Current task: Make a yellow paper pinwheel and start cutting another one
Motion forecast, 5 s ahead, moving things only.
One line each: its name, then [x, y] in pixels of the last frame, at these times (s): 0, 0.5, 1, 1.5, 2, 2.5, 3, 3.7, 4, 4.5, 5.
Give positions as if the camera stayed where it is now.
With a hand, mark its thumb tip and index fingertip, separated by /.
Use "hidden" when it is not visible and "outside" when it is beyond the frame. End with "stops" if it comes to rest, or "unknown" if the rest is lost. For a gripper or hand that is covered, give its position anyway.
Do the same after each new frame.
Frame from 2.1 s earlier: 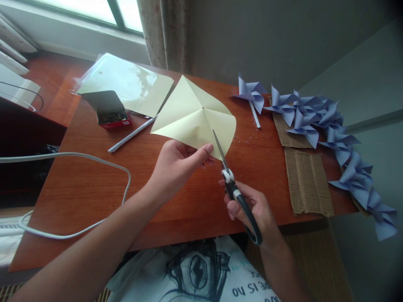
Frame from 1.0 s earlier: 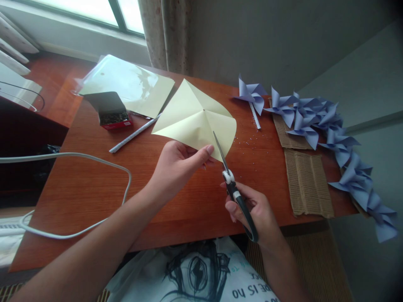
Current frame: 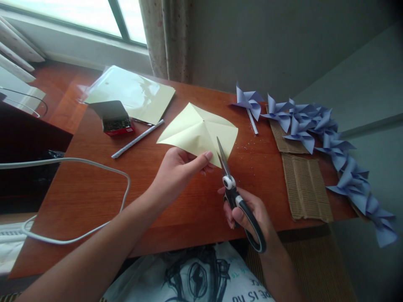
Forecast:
creased yellow paper square: [201, 131] [205, 132] [209, 139] [210, 136] [211, 136] [207, 139] [206, 141] stops
left hand: [216, 155]/[213, 165] [220, 161]/[216, 171] [226, 168]/[223, 177] [226, 169]/[224, 174] [227, 170]/[225, 175] [225, 168]/[223, 173] [221, 163]/[218, 169] [222, 164]/[216, 165] [221, 163]/[218, 165] [221, 164]/[218, 162] [221, 163]/[219, 162]
right hand: [233, 208]/[220, 194] [230, 208]/[220, 192] [228, 204]/[220, 189] [228, 205]/[220, 189] [227, 206]/[219, 188] [227, 206]/[218, 189] [225, 207]/[217, 189] [225, 206]/[216, 186] [224, 206]/[217, 187] [223, 208]/[218, 191] [223, 208]/[217, 192]

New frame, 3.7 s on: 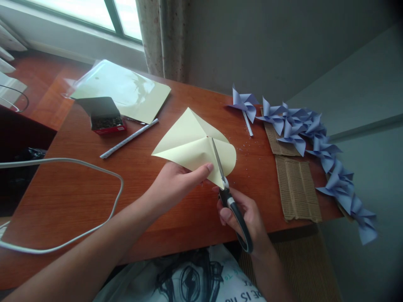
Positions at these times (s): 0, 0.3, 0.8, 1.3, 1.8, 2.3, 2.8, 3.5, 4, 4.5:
left hand: [217, 167]/[212, 167] [217, 165]/[213, 167] [217, 166]/[214, 164] [216, 166]/[215, 164] [217, 166]/[214, 166] [216, 165]/[214, 165] [217, 165]/[216, 165] [218, 167]/[215, 168] [219, 170]/[217, 171] [220, 169]/[220, 169]
right hand: [220, 209]/[211, 189] [219, 209]/[212, 189] [218, 211]/[213, 193] [218, 211]/[212, 195] [218, 209]/[212, 196] [217, 209]/[212, 196] [215, 212]/[211, 197] [224, 214]/[212, 196] [222, 212]/[213, 198] [220, 209]/[217, 208]

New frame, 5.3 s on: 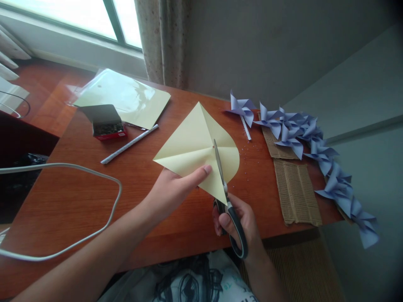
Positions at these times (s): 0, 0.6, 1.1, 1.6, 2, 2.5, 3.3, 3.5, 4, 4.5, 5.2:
creased yellow paper square: [201, 148] [201, 147] [199, 142] [171, 133] [213, 177] [240, 154] [198, 138] [189, 132] [193, 139] [194, 142] [195, 144]
black and white scissors: [227, 199] [226, 198] [225, 200] [235, 197] [264, 174] [278, 173] [240, 187] [233, 201] [225, 201] stops
left hand: [212, 166]/[212, 159] [213, 166]/[212, 160] [209, 163]/[209, 162] [188, 146]/[187, 133] [210, 181]/[217, 169] [198, 167]/[225, 161] [207, 159]/[205, 168] [199, 152]/[197, 157] [203, 158]/[203, 170] [206, 158]/[204, 170] [208, 160]/[206, 171]
right hand: [217, 216]/[214, 211] [215, 216]/[213, 213] [217, 223]/[210, 204] [230, 216]/[225, 195] [253, 188]/[247, 172] [251, 178]/[250, 167] [231, 195]/[228, 185] [229, 218]/[220, 199] [220, 222]/[214, 203] stops

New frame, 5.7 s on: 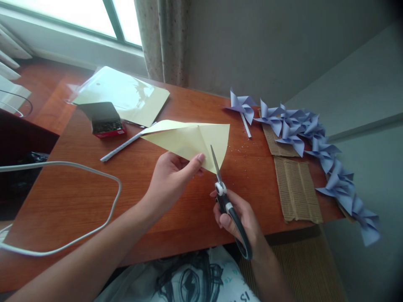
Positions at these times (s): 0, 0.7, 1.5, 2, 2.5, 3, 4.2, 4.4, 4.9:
left hand: [206, 156]/[203, 166] [206, 157]/[203, 167] [205, 157]/[204, 168] [206, 156]/[205, 165] [207, 156]/[206, 164] [206, 158]/[202, 168] [213, 163]/[208, 170] stops
right hand: [219, 217]/[212, 197] [218, 216]/[212, 198] [217, 217]/[212, 201] [215, 213]/[211, 197] [214, 213]/[212, 198] [216, 216]/[211, 200] [215, 210]/[211, 197] stops

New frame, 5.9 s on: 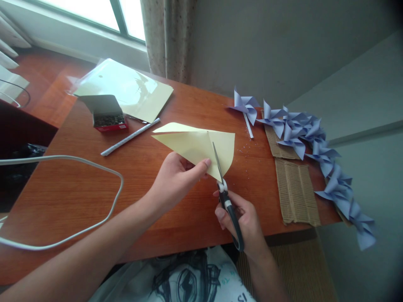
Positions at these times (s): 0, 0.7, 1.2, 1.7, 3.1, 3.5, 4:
creased yellow paper square: [201, 145] [199, 146] [199, 148] [201, 150] [202, 154] stops
left hand: [216, 162]/[211, 171] [212, 157]/[212, 151] [212, 157]/[210, 156] [215, 160]/[213, 157] stops

